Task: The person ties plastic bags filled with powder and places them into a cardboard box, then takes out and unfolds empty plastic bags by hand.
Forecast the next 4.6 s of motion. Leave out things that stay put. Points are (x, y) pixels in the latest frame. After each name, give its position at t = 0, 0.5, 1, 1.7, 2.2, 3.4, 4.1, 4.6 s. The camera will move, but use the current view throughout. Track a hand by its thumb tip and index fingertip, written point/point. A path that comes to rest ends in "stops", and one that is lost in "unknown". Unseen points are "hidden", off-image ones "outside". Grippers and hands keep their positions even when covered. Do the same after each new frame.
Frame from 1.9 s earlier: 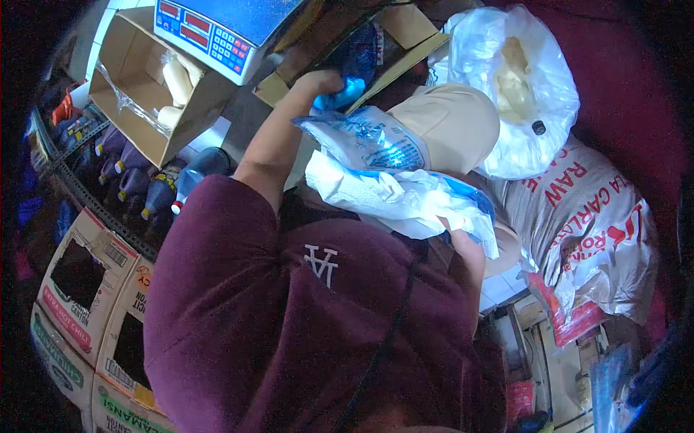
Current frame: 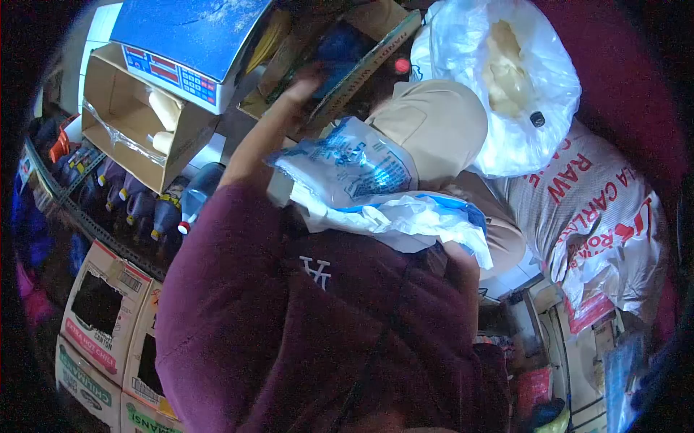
white plastic bag: hidden hidden (440, 178) (520, 174) (509, 86) (344, 110) (337, 67) (353, 67)
clear and blue printed bag pack: (349, 168) (349, 168) (430, 90) (462, 126) (470, 245) (357, 131) (340, 93) (336, 107)
blue bag pack with red logo: (338, 56) (314, 109) (306, 102) (291, 91) (204, 134) (168, 176) (155, 169) (163, 165)
left hand: (326, 73)/(325, 64) (298, 147)/(305, 139) (293, 127)/(302, 115) (226, 86)/(228, 65) (114, 171)/(107, 150) (99, 214)/(101, 179) (105, 210)/(104, 182) (107, 210)/(107, 178)

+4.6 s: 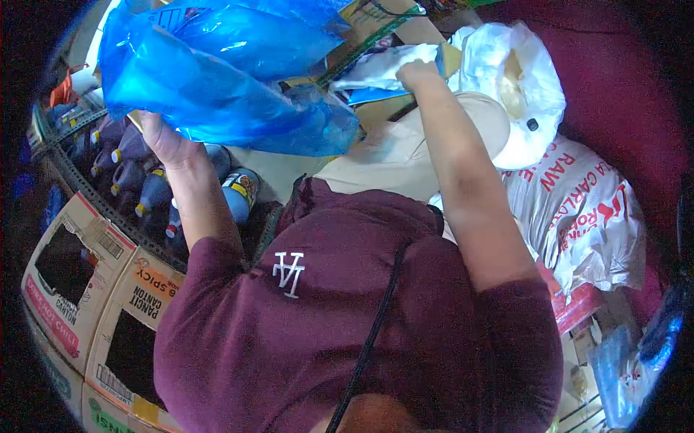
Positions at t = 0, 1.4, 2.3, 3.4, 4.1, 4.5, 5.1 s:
white plastic bag: (385, 67) (394, 62) (579, 218) (581, 245) (581, 245) (581, 245) hidden
blue bag pack with red logo: (228, 81) (237, 71) (403, 50) (521, 66) (525, 67) (571, 149) (530, 202)
left hand: (138, 110)/(154, 74) (170, 101)/(161, 72) (312, 16)/outside (557, 52)/(533, 20) (560, 49)/(544, 28) (592, 134)/(592, 114) (546, 131)/(561, 149)
right hand: (404, 77)/(400, 74) (420, 70)/(413, 41) (567, 273)/(584, 249) (563, 270)/(563, 270) (551, 276)/(552, 280) (551, 256)/(555, 261) (562, 240)/(569, 215)

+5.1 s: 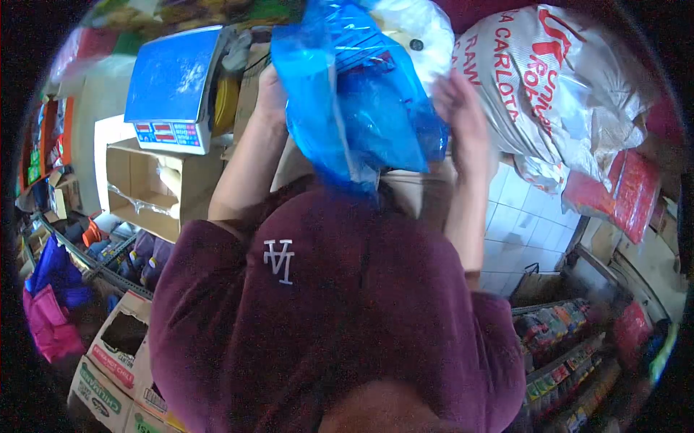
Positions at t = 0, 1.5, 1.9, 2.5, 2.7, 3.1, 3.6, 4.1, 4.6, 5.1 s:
blue bag pack with red logo: (352, 103) (272, 120) (273, 121) (272, 118) (264, 133) (247, 141) (277, 136) (303, 142) (298, 145) (306, 128)
crumpled translucent blue bag pack: hidden hidden hidden hidden (334, 100) (344, 135) (349, 168) (435, 124) (361, 134) (573, 181)
blue ice bag pack: hidden hidden (235, 71) (237, 74) (255, 78) (242, 86) (291, 80) (311, 85) (302, 76) hidden
left hand: (279, 56)/(308, 47) (217, 110)/(234, 97) (215, 108)/(238, 94) (219, 112)/(236, 99) (224, 107)/(243, 96) (206, 110)/(226, 99) (256, 113)/(270, 105) (285, 129)/(296, 113) (287, 130)/(278, 128) (283, 129)/(307, 105)
right hand: (453, 103)/(453, 75) (316, 115)/(315, 98) (322, 124)/(320, 109) (323, 115)/(319, 105) (356, 98)/(352, 87) (332, 117)/(329, 104) (312, 125)/(306, 115) (418, 89)/(387, 72) (332, 104)/(332, 90) (554, 113)/(557, 106)

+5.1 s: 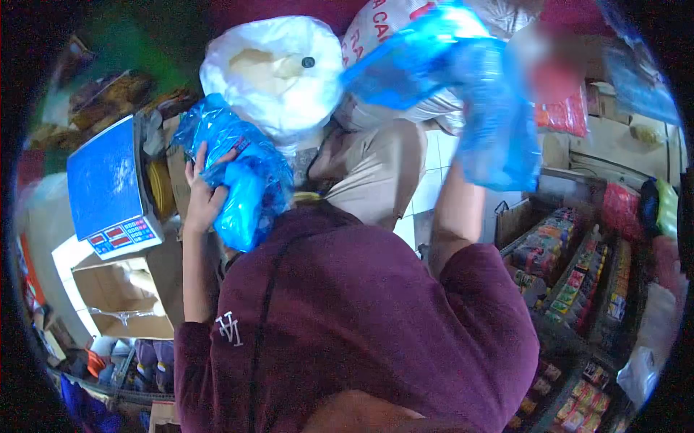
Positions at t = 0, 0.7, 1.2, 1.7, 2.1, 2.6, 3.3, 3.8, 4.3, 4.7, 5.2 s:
blue bag pack with red logo: (241, 179) (236, 179) (239, 180) hidden hidden hidden hidden (238, 176) (236, 173) (233, 174) (242, 164)
crumpled translucent blue bag pack: (493, 114) (496, 118) (499, 122) (239, 204) (232, 209) (181, 228) (153, 179) (157, 181) (151, 184) (148, 199) (175, 228)
blue ice bag pack: (407, 60) (474, 64) (474, 60) (474, 60) (474, 60) (474, 60) (474, 60) (474, 60) hidden hidden hidden
blue ice bag pack: hidden hidden (225, 154) (207, 141) (201, 147) (219, 168) (226, 163) outside (466, 36) stops
left hand: (222, 188)/(233, 158) (218, 187)/(227, 153) (196, 168)/(202, 160) (183, 170)/(190, 158) (196, 195)/(183, 173) (172, 189)/(177, 167) (167, 168)/(185, 144) (167, 164)/(182, 135) (162, 157)/(178, 130) (156, 173)/(166, 140) (146, 220)/(146, 190)
right hand: (450, 65)/(450, 58) (494, 82)/(497, 79) (491, 82)/(484, 66) (230, 163)/(219, 151) (218, 173)/(201, 163) (226, 154)/(221, 152) (250, 159)/(242, 152) outside (469, 11)/(471, 15) (303, 111)/(300, 94) (252, 181)/(251, 157)

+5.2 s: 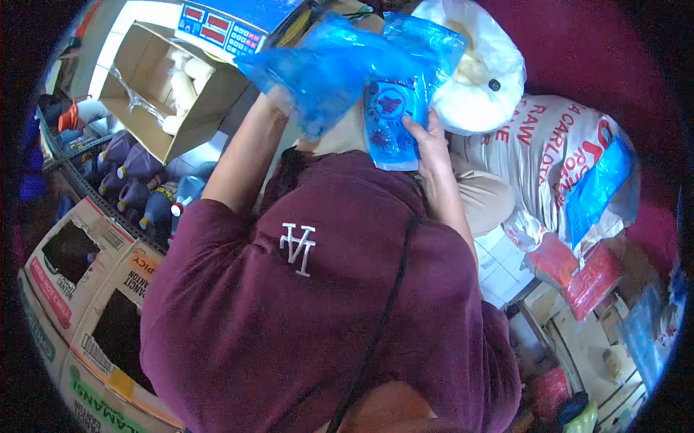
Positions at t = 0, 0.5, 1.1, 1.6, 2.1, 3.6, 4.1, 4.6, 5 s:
blue bag pack with red logo: (407, 97) (420, 84) (422, 103) (419, 96) (423, 91) (421, 87) (421, 88) (422, 82) (423, 81)
crumpled translucent blue bag pack: (309, 76) (393, 147) (327, 94) (339, 66) (341, 62) (345, 39) (348, 39) stops
left hand: (296, 40)/(322, 20) (384, 132)/(404, 77) (328, 94)/(341, 84) (336, 97)/(337, 99) (310, 89)/(317, 87) (339, 61)/(338, 63) unknown
right hand: (405, 118)/(414, 100) (410, 138)/(432, 102) (412, 122)/(436, 104) (411, 117)/(437, 103) (411, 116)/(439, 101) (410, 114)/(438, 99) (412, 113)/(436, 99) (409, 111)/(437, 94) (408, 110)/(438, 93)

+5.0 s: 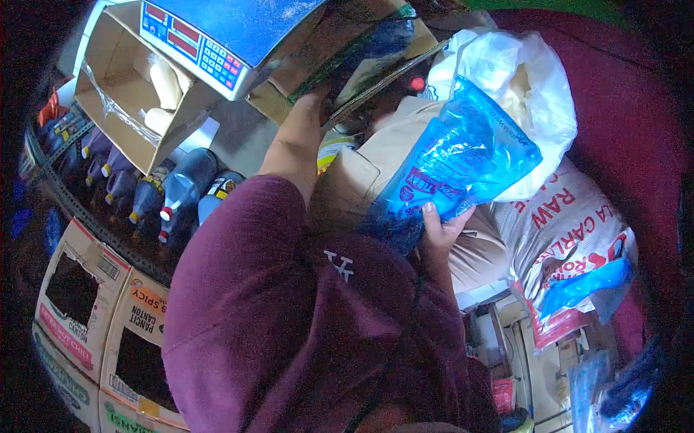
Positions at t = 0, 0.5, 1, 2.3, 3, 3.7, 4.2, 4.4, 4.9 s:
blue bag pack with red logo: (455, 165) (452, 164) (453, 163) (457, 154) (441, 177) (455, 236) (497, 239) (489, 203) (436, 153)
blue ice bag pack: hidden hidden hidden hidden (362, 85) (410, 226) (433, 257) (452, 241) (513, 276)
left hand: (337, 82)/(335, 84) (337, 88)/(335, 88) (345, 91)/(341, 90) (353, 81)/(349, 78) (331, 127)/(335, 108) (391, 247)/(407, 216) (437, 267)/(449, 241) (447, 240)/(454, 220) (410, 175)/(433, 153)
right hand: (426, 203)/(467, 183) (424, 203)/(464, 182) (426, 203)/(464, 181) (426, 198)/(464, 177) (428, 206)/(459, 187) (442, 258)/(455, 228) (454, 260)/(477, 232) (490, 275)/(506, 235) (510, 291)/(522, 280)

